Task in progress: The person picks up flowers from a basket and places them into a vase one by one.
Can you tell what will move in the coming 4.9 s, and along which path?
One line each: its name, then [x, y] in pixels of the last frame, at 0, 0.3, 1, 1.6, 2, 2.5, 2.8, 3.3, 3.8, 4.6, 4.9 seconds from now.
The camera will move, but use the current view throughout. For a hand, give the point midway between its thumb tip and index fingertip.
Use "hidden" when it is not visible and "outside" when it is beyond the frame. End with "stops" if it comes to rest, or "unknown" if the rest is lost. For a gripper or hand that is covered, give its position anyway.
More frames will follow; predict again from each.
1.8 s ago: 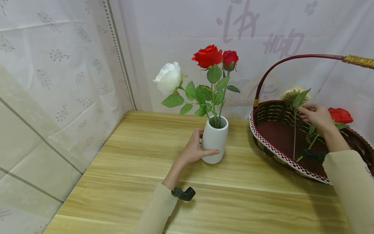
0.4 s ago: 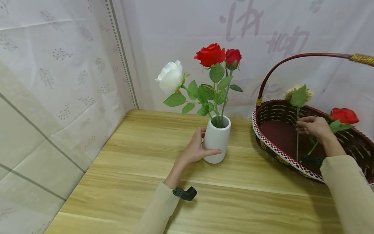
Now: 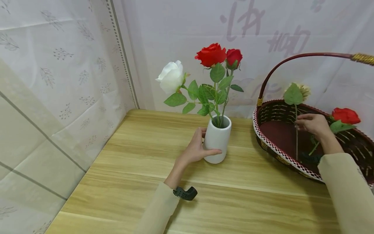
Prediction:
cream artificial flower with green leaf: [296, 108] [297, 106] [304, 99] [316, 92] [321, 86] [326, 86] [324, 88] [313, 93] [299, 97] [284, 94] [278, 92]
right hand: [294, 118] [294, 117] [295, 113] [304, 105] [309, 99] [309, 99] [305, 102] [294, 108] [282, 112] [269, 112] [264, 110]

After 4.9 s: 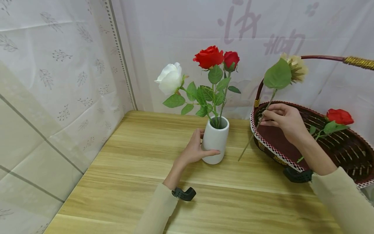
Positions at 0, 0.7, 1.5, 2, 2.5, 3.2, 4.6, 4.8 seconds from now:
cream artificial flower with green leaf: [274, 93] [281, 78] [292, 59] [291, 55] [277, 61] [262, 72] [246, 85] [245, 86]
right hand: [261, 111] [266, 98] [269, 80] [266, 75] [256, 81] [244, 91] [232, 103] [231, 104]

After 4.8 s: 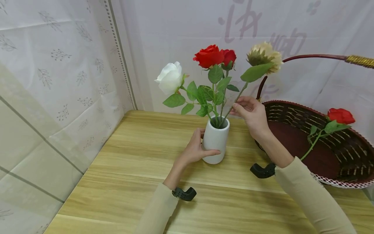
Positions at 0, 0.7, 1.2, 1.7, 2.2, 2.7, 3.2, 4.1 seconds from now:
right hand: [231, 104] [229, 105] [230, 104] [233, 105] [238, 106] [242, 108] [250, 110] [270, 106]

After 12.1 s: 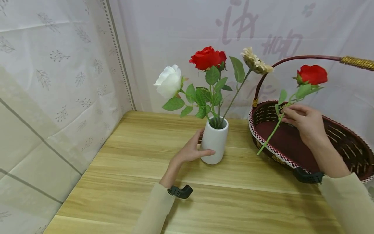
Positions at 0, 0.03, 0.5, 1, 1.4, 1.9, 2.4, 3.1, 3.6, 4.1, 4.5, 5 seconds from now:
red artificial rose: [291, 101] [291, 101] [280, 103] [275, 98] [277, 91] [278, 86] [281, 82] [275, 80] [265, 84] [257, 90] [251, 95] [250, 97]
right hand: [282, 108] [282, 108] [271, 111] [266, 107] [267, 99] [270, 91] [270, 86] [262, 86] [252, 92] [243, 98] [239, 102] [237, 104]

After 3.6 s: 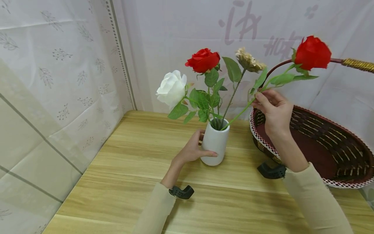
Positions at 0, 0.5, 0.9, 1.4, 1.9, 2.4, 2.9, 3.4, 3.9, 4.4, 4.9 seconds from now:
red artificial rose: [266, 85] [259, 91] [253, 96] [251, 98] [253, 98] [255, 98] [256, 100] [258, 102] [258, 103] stops
right hand: [254, 93] [245, 98] [240, 103] [238, 105] [238, 107] [237, 107] [238, 108] [240, 110] [243, 111] [245, 116] [249, 120]

